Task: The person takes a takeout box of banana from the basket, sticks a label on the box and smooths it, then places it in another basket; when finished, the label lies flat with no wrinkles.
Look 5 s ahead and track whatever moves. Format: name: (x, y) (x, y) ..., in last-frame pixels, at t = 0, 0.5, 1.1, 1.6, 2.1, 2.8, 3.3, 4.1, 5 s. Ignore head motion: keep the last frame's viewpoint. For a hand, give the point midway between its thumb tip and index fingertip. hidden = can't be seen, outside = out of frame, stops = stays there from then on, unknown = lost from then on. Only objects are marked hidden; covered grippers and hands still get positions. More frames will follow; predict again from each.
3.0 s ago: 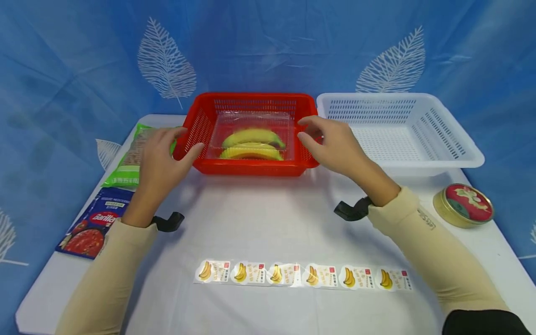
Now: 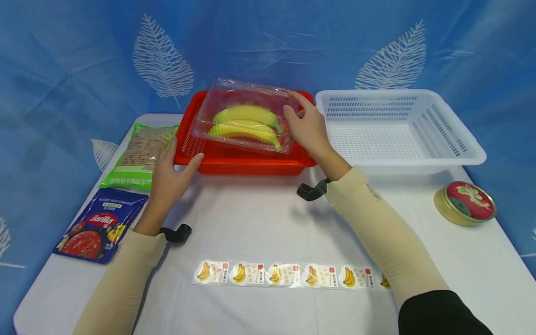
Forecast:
clear plastic takeout box of bananas: (245, 117) (252, 116) (261, 154) (273, 205) (292, 230) (303, 217) (309, 213) stops
left hand: (189, 143) (188, 144) (187, 146) (191, 144) (190, 145) (190, 144) (190, 144) (178, 143) (221, 251)
right hand: (286, 97) (298, 99) (312, 132) (325, 177) (339, 204) (354, 198) (361, 195) stops

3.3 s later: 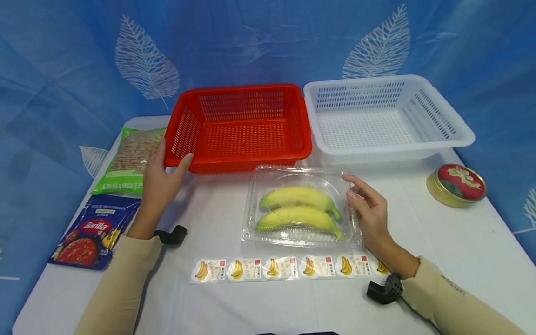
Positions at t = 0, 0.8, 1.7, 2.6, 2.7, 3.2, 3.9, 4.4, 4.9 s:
white banana label sticker: (209, 271) (209, 271) (209, 271) (209, 271) (209, 271) (208, 273) (205, 273) (196, 268) (208, 257)
left hand: (177, 145) (165, 144) (214, 249) (217, 266) (217, 267) (215, 268) (211, 268) (191, 264) (203, 251)

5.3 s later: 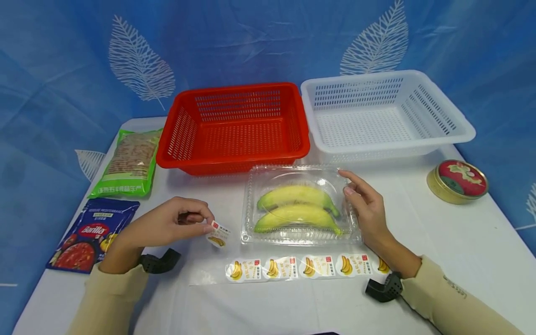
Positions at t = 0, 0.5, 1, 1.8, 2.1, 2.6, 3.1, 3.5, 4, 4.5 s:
white banana label sticker: (217, 234) (253, 216) (282, 204) (296, 194) stops
left hand: (211, 232) (249, 210) (284, 196) (298, 187) (302, 187) (299, 197) (280, 182) (247, 179) (257, 186) (256, 187)

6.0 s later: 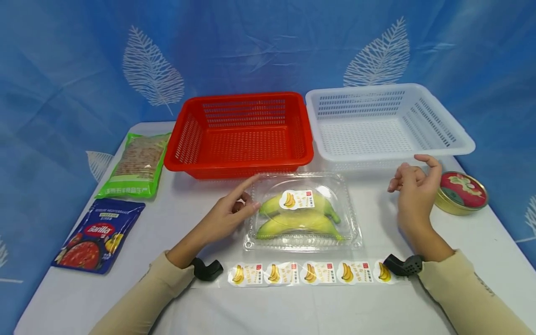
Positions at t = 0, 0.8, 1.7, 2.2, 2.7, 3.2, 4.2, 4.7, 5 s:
clear plastic takeout box of bananas: (301, 212) (301, 212) (307, 221) (314, 206) (325, 163) (334, 136) (365, 109) (376, 118) (379, 123)
white banana label sticker: (296, 200) (296, 200) (304, 211) (309, 192) (319, 148) (328, 120) (358, 91) (372, 101) (375, 108)
left hand: (262, 191) (261, 192) (265, 197) (262, 177) (272, 137) (289, 108) (322, 83) (341, 88) (344, 96)
right hand: (414, 158) (443, 146) (442, 146) stops

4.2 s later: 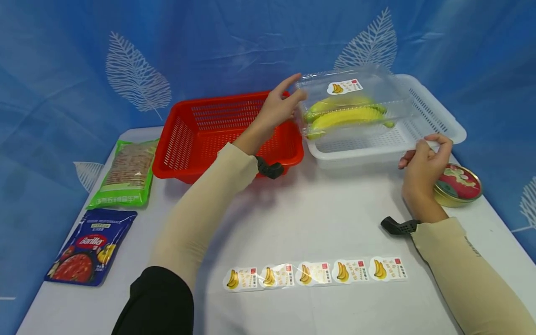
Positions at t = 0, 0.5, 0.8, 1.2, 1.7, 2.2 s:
clear plastic takeout box of bananas: (352, 104) (364, 113) (368, 118) (366, 122) (371, 126) (373, 128)
white banana label sticker: (344, 87) (360, 96) (363, 103) (364, 108) (370, 112) (371, 116)
left hand: (307, 80) (327, 85) (331, 92) (336, 96) (344, 102) (346, 111)

